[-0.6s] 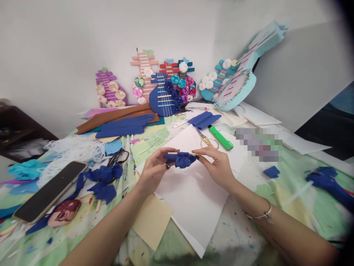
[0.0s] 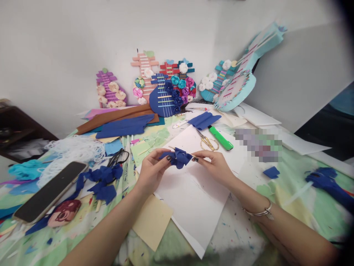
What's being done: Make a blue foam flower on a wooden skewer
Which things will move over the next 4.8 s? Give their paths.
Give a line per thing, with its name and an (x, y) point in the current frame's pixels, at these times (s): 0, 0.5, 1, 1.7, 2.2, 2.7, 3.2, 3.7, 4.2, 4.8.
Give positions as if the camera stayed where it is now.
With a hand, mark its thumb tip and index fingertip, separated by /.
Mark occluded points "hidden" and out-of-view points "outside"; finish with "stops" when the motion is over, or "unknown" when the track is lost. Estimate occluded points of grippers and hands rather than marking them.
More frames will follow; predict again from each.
blue foam flower: (179, 158) (183, 166) (187, 180) (188, 172) (187, 176) (189, 179) (189, 178) (187, 177) (185, 169) (184, 178)
wooden skewer: (191, 155) (204, 145) (190, 163) (201, 150) (197, 154) (195, 155) (191, 158) (192, 161) (193, 166) (191, 176)
left hand: (171, 156)/(169, 151) (178, 162)/(176, 159) (191, 180)/(187, 168) (183, 167)/(183, 159) (185, 171)/(184, 164) (189, 172)/(184, 166) (189, 172)/(184, 166) (185, 169)/(182, 164) (181, 169)/(184, 171) (183, 169)/(186, 168)
right hand: (196, 158)/(190, 158) (208, 152)/(204, 153) (189, 172)/(189, 173) (193, 164)/(196, 164) (191, 167)/(193, 167) (191, 167)/(192, 168) (192, 166)/(192, 169) (190, 167)/(188, 167) (191, 168)/(190, 170) (192, 168)/(192, 174)

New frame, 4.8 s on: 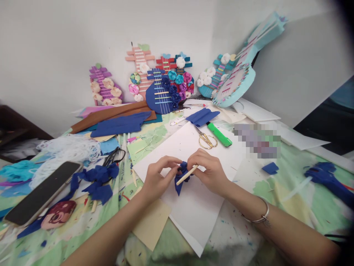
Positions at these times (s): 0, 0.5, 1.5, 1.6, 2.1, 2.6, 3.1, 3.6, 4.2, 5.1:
blue foam flower: (181, 176) (183, 176) (189, 188) (191, 189) (185, 186) (186, 189) (182, 183) (185, 189) (183, 191) (183, 183)
wooden skewer: (189, 174) (189, 172) (196, 164) (198, 164) (199, 162) (204, 161) (210, 158) (215, 167) (209, 184) (201, 170)
left hand: (180, 167)/(184, 166) (183, 169)/(184, 170) (186, 179)/(182, 178) (185, 178)/(181, 177) (183, 175)/(179, 172) (184, 174)/(179, 175) (181, 169)/(177, 169) (186, 180)/(181, 177) (187, 183)/(182, 181) (184, 172)/(181, 173)
right hand: (189, 166)/(189, 172) (188, 168)/(189, 172) (187, 174)/(191, 174) (187, 173)/(192, 171) (187, 178)/(187, 168) (189, 182)/(186, 171) (186, 182)/(187, 171) (189, 185)/(191, 182) (188, 189)/(193, 186) (188, 176)/(188, 176)

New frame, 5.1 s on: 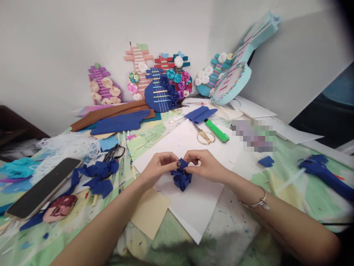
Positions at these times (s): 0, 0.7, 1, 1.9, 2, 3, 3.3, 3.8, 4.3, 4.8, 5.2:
blue foam flower: (181, 175) (182, 171) (184, 168) (176, 170) (175, 170) (178, 172) (178, 172) (178, 174) stops
wooden skewer: (199, 163) (198, 157) (199, 152) (184, 166) (182, 169) (187, 162) (189, 161) (188, 160) (183, 160) (182, 156) (182, 155)
left hand: (182, 164)/(179, 166) (179, 169)/(180, 159) (185, 167)/(179, 156) (177, 170)/(179, 158) (176, 169)/(180, 158) (180, 173)/(182, 154) (181, 174)/(181, 155) (181, 173)/(181, 156) (184, 169)/(180, 157) (182, 167)/(179, 157) (182, 166)/(181, 154)
right hand: (186, 169)/(186, 168) (183, 165)/(186, 165) (184, 161)/(188, 161) (181, 171)/(179, 162) (180, 171)/(179, 162) (182, 167)/(181, 168) (180, 171)/(178, 164) (185, 169)/(181, 159) (185, 162)/(184, 156) (186, 153)/(195, 160) (186, 152)/(194, 159)

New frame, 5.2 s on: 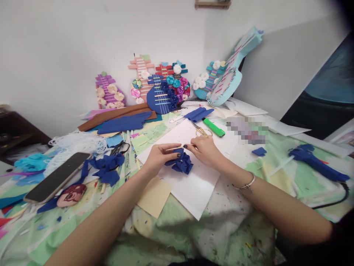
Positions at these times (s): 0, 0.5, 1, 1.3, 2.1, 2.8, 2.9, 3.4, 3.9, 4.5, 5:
blue foam flower: (181, 162) (181, 162) (181, 162) (182, 162) (181, 159) (182, 162) (182, 160) (184, 153) stops
wooden skewer: (183, 148) (182, 148) (185, 148) (188, 149) (191, 147) (190, 146) (191, 142) (192, 125) (195, 123) (200, 129) (204, 132)
left hand: (182, 154)/(182, 145) (180, 150)/(180, 146) (180, 153)/(180, 144) (181, 154)/(182, 146) (180, 150)/(181, 146) (181, 156)/(181, 148) (180, 153)/(179, 146) (181, 149)/(176, 143) (182, 149)/(176, 143) (182, 148)/(176, 142) (179, 146)/(174, 141)
right hand: (186, 145)/(193, 151) (185, 145)/(192, 150) (183, 146)/(191, 152) (182, 146)/(194, 154) (182, 148)/(193, 149) (186, 149)/(188, 147) (190, 145)/(190, 144) (186, 154)/(185, 148) (186, 156)/(185, 152) (186, 159)/(183, 152) (185, 153)/(188, 152)

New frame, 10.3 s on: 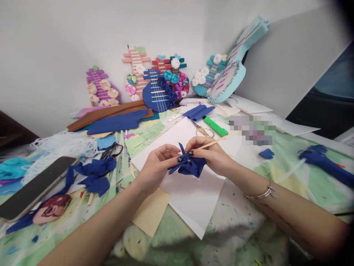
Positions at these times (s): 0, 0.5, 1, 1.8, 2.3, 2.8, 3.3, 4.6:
blue foam flower: (189, 162) (188, 162) (189, 163) (187, 160) (183, 157) (184, 157) (179, 156) (178, 155)
wooden skewer: (205, 146) (205, 146) (205, 148) (207, 141) (208, 136) (209, 131) (207, 131) (199, 146)
left hand: (183, 158)/(179, 152) (183, 157)/(179, 153) (184, 159)/(179, 154) (183, 159)/(177, 154) (180, 160)/(179, 156) (180, 161)/(183, 156) (176, 160)/(174, 155) (172, 161)/(170, 158)
right hand: (191, 154)/(188, 152) (189, 152)/(188, 152) (190, 154)/(188, 152) (189, 150)/(188, 146) (189, 148)/(190, 146) (190, 147)/(190, 147) (198, 133)/(199, 141) (194, 144)/(191, 149)

